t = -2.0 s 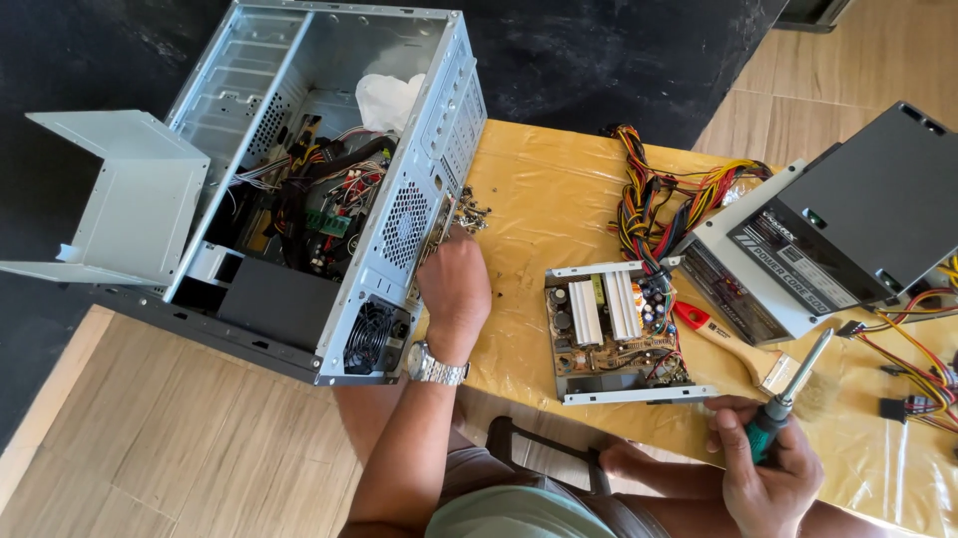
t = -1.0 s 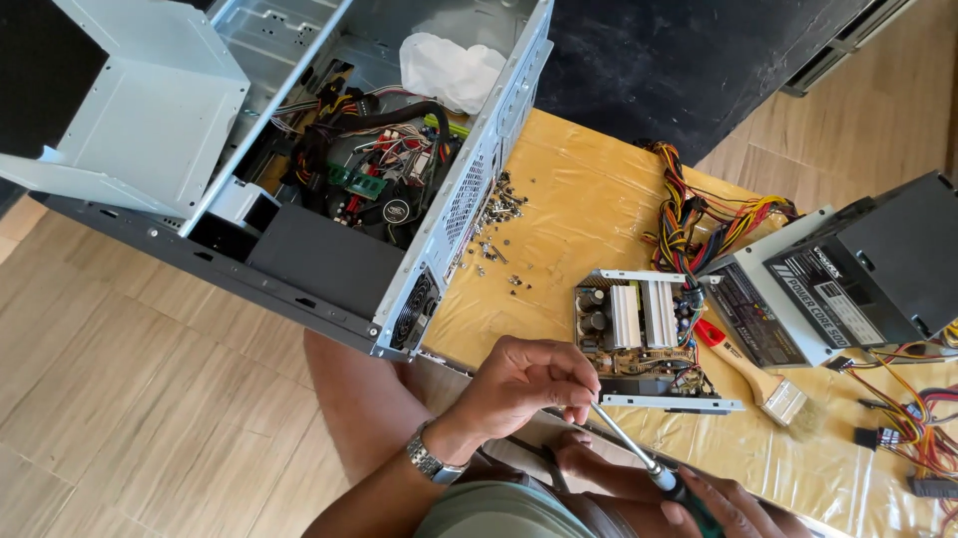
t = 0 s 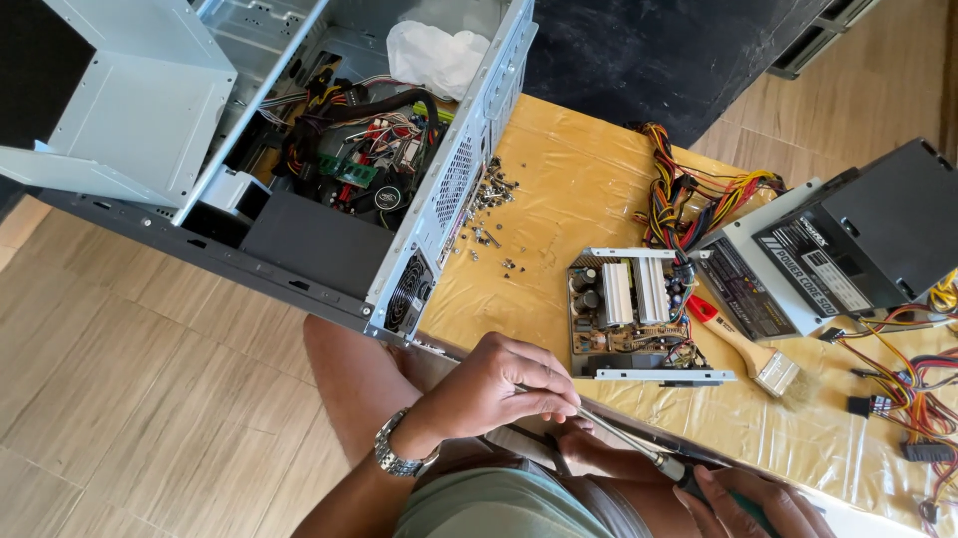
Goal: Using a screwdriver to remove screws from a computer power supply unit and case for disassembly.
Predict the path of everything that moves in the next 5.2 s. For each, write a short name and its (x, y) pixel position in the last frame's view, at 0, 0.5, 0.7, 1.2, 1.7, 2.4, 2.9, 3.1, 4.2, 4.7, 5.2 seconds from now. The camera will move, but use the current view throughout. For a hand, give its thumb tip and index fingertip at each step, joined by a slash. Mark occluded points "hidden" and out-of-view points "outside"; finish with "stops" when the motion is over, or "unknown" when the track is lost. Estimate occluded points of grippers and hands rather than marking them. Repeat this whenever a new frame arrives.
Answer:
green-handled screwdriver: (674, 469) (665, 483) (663, 479) (676, 471) (759, 511) (753, 486) (721, 483) (717, 478) (713, 473) (736, 470) (729, 469)
small metal screw: (578, 408) (583, 421) (581, 413) (607, 391) (712, 409) (716, 393) (698, 393) (697, 391) (691, 387) (702, 385) (701, 384)
left hand: (575, 416)/(581, 408) (578, 428)/(588, 420) (573, 417)/(587, 410) (603, 405)/(606, 387) (726, 411)/(744, 366) (713, 393)/(733, 356) (716, 388)/(728, 359) (726, 376)/(731, 357) (736, 370)/(731, 355) (732, 369)/(725, 355) (725, 367)/(726, 353)
right hand: (687, 484)/(703, 464) (675, 507)/(689, 478) (670, 497)/(687, 475) (678, 498)/(706, 476) (763, 537)/(777, 529) (751, 510)/(767, 502) (729, 512)/(714, 517) (724, 506)/(714, 515) (736, 490)/(692, 514) (731, 488)/(749, 484) (716, 492)/(741, 485)

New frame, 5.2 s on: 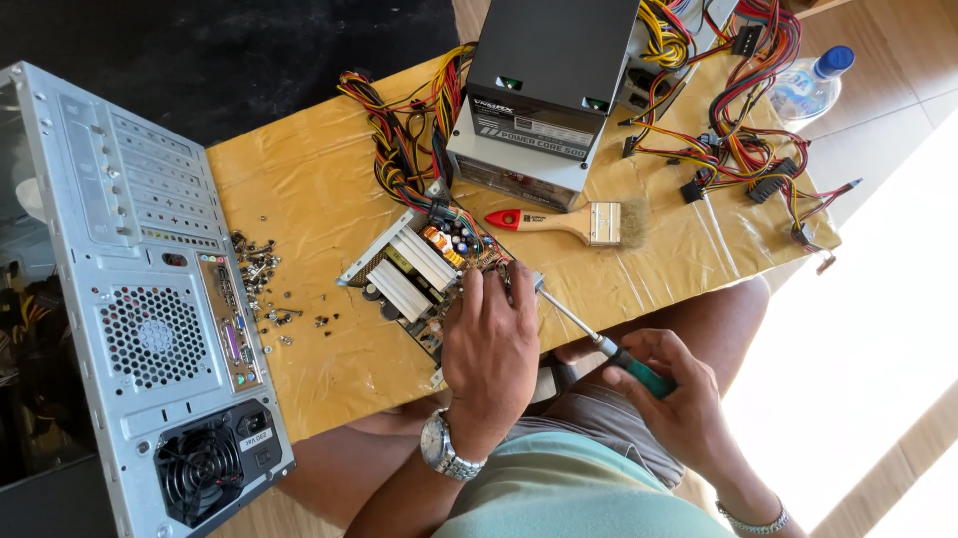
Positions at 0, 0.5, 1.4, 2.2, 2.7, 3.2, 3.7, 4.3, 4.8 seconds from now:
green-handled screwdriver: (608, 347) (606, 347) (605, 346) (604, 345) (604, 347) (604, 347) (609, 343) (608, 346) (668, 303)
left hand: (523, 281)/(513, 269) (530, 281)/(515, 267) (528, 283)/(517, 265) (529, 278)/(515, 270) (520, 283)/(516, 269) (527, 280)/(513, 272) (530, 280)/(516, 273) (520, 283)/(512, 271) (516, 310)/(500, 263)
right hand: (607, 378)/(627, 351) (625, 348)/(618, 391) (627, 345)/(616, 384) (621, 351)/(598, 373) (604, 376)/(621, 374) (622, 346)/(603, 384) (612, 365)/(618, 356) (615, 363)/(613, 355) (677, 327)/(679, 299)

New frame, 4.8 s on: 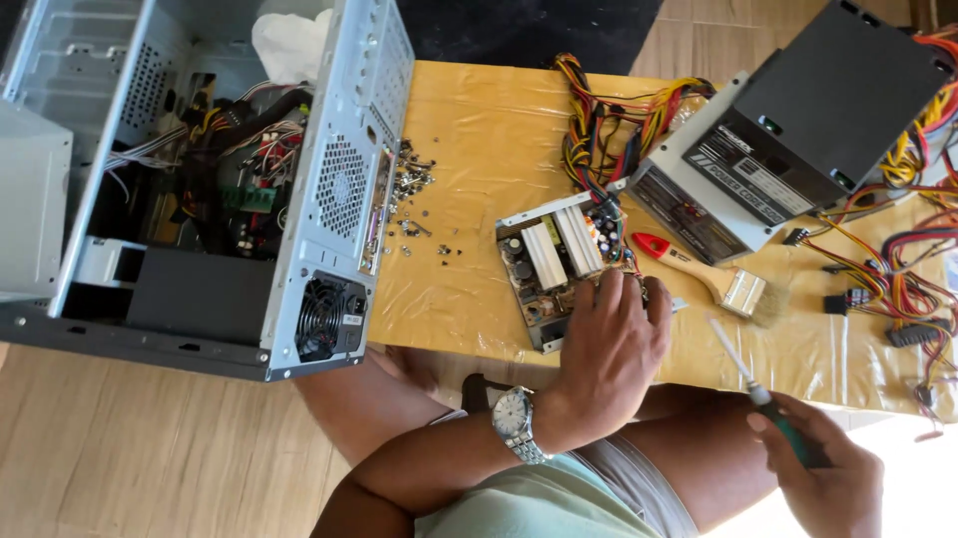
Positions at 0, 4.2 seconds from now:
left hand: (637, 330)/(652, 281) (461, 227)/(437, 201)

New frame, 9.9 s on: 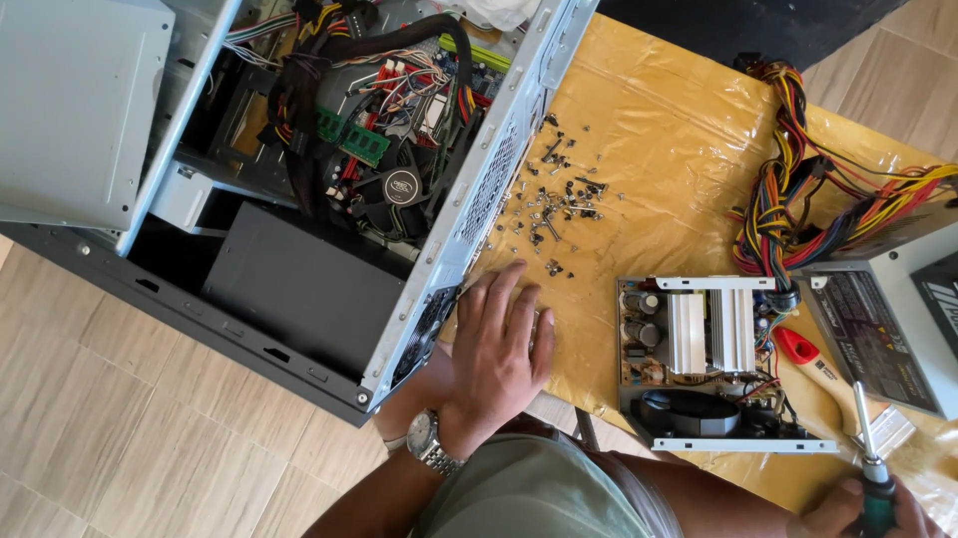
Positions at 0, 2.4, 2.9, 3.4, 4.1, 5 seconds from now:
green-handled screwdriver: (876, 471) hidden hidden (849, 474) stops
left hand: (548, 309)/(539, 289) (586, 278)/(575, 271) (589, 281)/(576, 273) (603, 273)/(577, 254) (632, 226)/(576, 206) (524, 283)/(515, 263)

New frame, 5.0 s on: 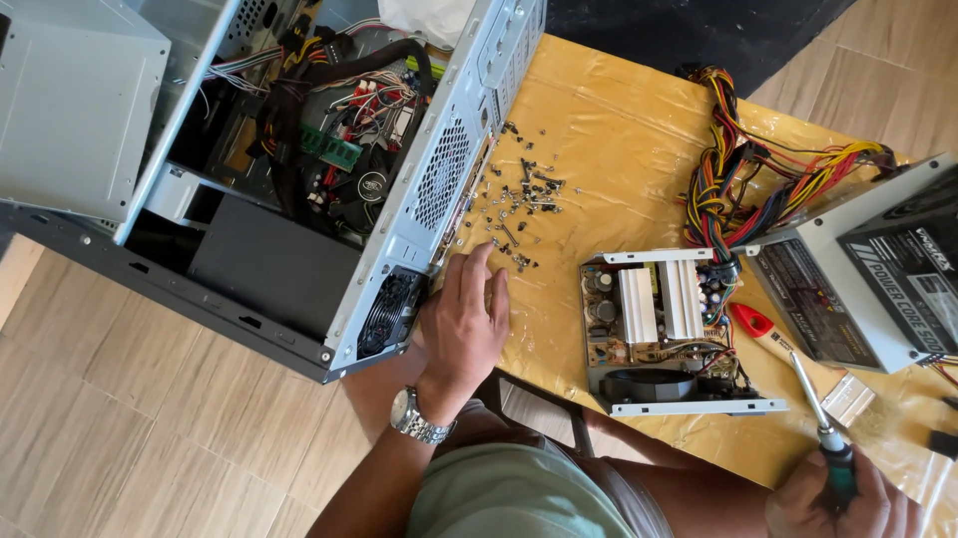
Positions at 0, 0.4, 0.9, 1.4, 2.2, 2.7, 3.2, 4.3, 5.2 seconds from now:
green-handled screwdriver: (832, 442) (833, 439) (830, 436) (829, 442) outside (833, 461) (833, 427) outside outside
small metal screw: hidden hidden hidden hidden (583, 384) hidden hidden (654, 466) (723, 497)
left hand: (502, 269)/(492, 249) (499, 265)/(496, 248) (508, 281)/(505, 264) (517, 284)/(513, 275) (576, 392)/(581, 381) (511, 281)/(511, 282) (534, 231)/(527, 228) (641, 469)/(651, 450) (716, 508)/(724, 488)
right hand: (831, 451)/(853, 448) (828, 449)/(854, 449) (822, 452)/(854, 450) (827, 459)/(852, 455) outside (832, 489)/(852, 474) (824, 451)/(855, 448) outside outside

